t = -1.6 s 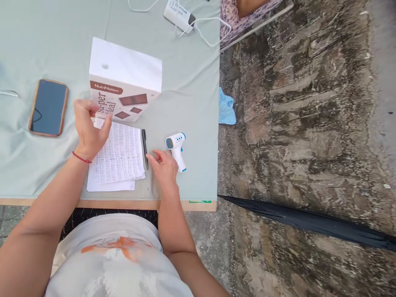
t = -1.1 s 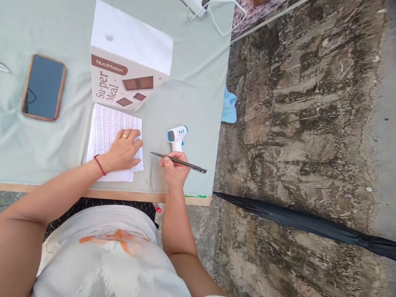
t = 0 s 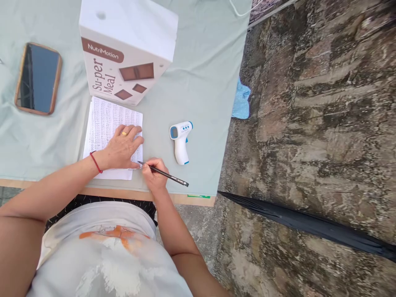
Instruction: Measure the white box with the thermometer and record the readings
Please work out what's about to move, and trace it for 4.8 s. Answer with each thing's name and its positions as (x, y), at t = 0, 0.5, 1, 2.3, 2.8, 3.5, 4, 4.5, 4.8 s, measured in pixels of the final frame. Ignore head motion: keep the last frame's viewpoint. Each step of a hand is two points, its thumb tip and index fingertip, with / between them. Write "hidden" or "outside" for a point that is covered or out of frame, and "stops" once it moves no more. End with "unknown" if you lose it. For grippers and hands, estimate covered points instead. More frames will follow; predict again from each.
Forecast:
white NutriMotion Super Meal box: (126, 50) (126, 50) (126, 50) (126, 50) (127, 51) (128, 53) (121, 58) (122, 54) (123, 55)
white and blue infrared thermometer: (181, 139) (181, 139) (181, 139) (181, 139) (175, 136) (166, 85) (122, 108) stops
black pen: (163, 173) (164, 173) (164, 174) (152, 153) (149, 154) stops
left hand: (138, 164)/(140, 144) (137, 164)/(139, 144) (136, 163)/(139, 144) (126, 123)/(125, 116) unknown
right hand: (145, 164)/(146, 167) (145, 164)/(147, 167) (146, 164)/(148, 167) (157, 148)/(152, 139) (169, 145)/(178, 139) (154, 99)/(155, 91) (124, 124)/(125, 121) (122, 122)/(123, 118) (121, 122)/(123, 121)

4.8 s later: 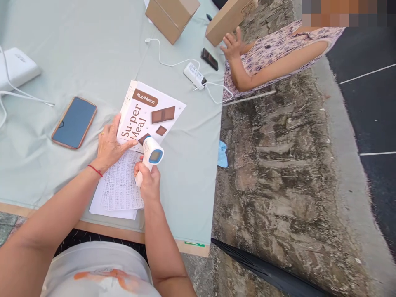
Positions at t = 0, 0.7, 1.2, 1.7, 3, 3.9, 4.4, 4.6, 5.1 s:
white and blue infrared thermometer: (150, 158) (162, 165) (183, 177) (186, 188) stops
black pen: (154, 192) (154, 192) (154, 192) (154, 190) (169, 216) stops
left hand: (138, 143)/(122, 114) (139, 145)/(122, 114) (135, 139)/(123, 115) (143, 157)/(144, 148) (144, 201)/(148, 183) stops
right hand: (140, 163)/(139, 161) (150, 172)/(147, 172) (173, 185)/(184, 179) (153, 185)/(158, 178) (150, 204)/(149, 205) stops

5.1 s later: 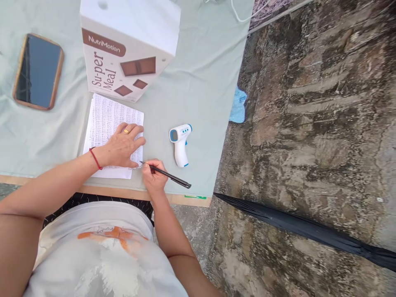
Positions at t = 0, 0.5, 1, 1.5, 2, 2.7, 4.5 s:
white NutriMotion Super Meal box: (127, 45) (127, 45) (127, 45) (124, 56) (135, 64) (116, 41) (119, 41)
white and blue infrared thermometer: (180, 143) (180, 143) (180, 143) (175, 136) (173, 135) (126, 93) (164, 120)
black pen: (166, 175) (166, 175) (157, 161) (146, 142) stops
left hand: (136, 163)/(140, 145) (137, 162)/(141, 145) (137, 156)/(139, 143) (94, 92)/(62, 47) (111, 97)/(94, 59) (95, 74)/(90, 60) (110, 92)/(90, 56)
right hand: (145, 165)/(145, 166) (145, 164)/(145, 166) (159, 151)/(154, 140) (167, 141)/(178, 129) (168, 142)/(175, 137) (127, 104)/(124, 107) (158, 129)/(169, 121)

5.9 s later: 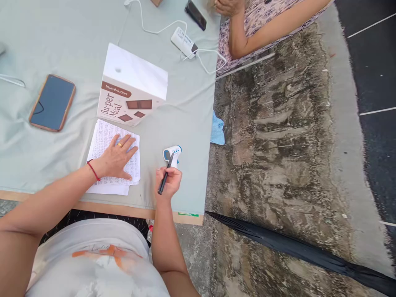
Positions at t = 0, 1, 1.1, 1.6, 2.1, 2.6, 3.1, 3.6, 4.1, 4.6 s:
black pen: (166, 174) (168, 184) (172, 184) (166, 183) (160, 183) stops
left hand: (129, 178)/(136, 150) (128, 171)/(127, 139) (128, 169)/(128, 138) (131, 169)/(136, 157) stops
right hand: (158, 171)/(165, 170) (157, 167)/(158, 169) (159, 170)/(159, 169) (146, 171)/(146, 172) (142, 172)/(142, 176) stops

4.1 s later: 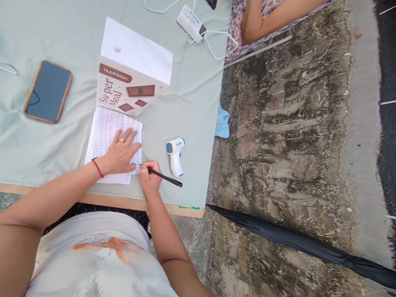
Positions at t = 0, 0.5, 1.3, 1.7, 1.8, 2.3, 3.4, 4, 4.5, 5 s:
white NutriMotion Super Meal box: (134, 68) (134, 68) (126, 72) (128, 77) (128, 78) (123, 69) (116, 80) (117, 81) (120, 82) (133, 69)
white and blue infrared thermometer: (175, 155) (175, 155) (172, 146) (171, 152) (172, 146) (156, 111) (121, 118) (126, 116) (145, 120) (152, 120)
black pen: (161, 176) (161, 176) (133, 161) stops
left hand: (133, 164)/(139, 149) (133, 164)/(138, 149) (102, 108)/(90, 88) unknown
right hand: (143, 166)/(144, 170) (145, 166)/(144, 169) (165, 150)/(164, 142) (165, 160)/(174, 155) (166, 153)/(173, 150) (144, 121)/(142, 117) (122, 123)/(121, 123) (119, 124)/(125, 127) (135, 124)/(139, 120) (143, 124)/(144, 115)

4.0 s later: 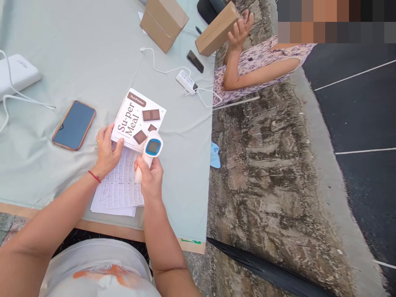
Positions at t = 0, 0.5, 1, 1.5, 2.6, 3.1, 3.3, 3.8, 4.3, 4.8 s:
white NutriMotion Super Meal box: (138, 120) (140, 121) (150, 112) (146, 114) (146, 114) (144, 113) (154, 109) (153, 119) stops
white and blue infrared thermometer: (149, 154) (160, 155) (165, 155) (159, 163) hidden (184, 183) stops
black pen: (157, 196) (157, 196) (157, 196) (157, 196) (157, 196) (157, 196) (157, 196) (163, 192) (185, 206) (184, 221)
left hand: (123, 139)/(117, 124) (123, 140)/(118, 124) (122, 142)/(124, 132) (124, 142)/(124, 135) (126, 142)/(127, 134) (134, 145)/(129, 129) (132, 142)/(127, 128) (134, 142)/(125, 130) (144, 188)/(148, 181) (143, 200)/(149, 184)
right hand: (137, 156)/(140, 158) (150, 156)/(151, 152) (156, 156)/(155, 148) (150, 165)/(148, 161) (175, 157)/(180, 150) (154, 129)/(153, 129) (150, 135)/(157, 126) (158, 175)/(163, 173) (170, 198)/(178, 193) (154, 203)/(153, 202)

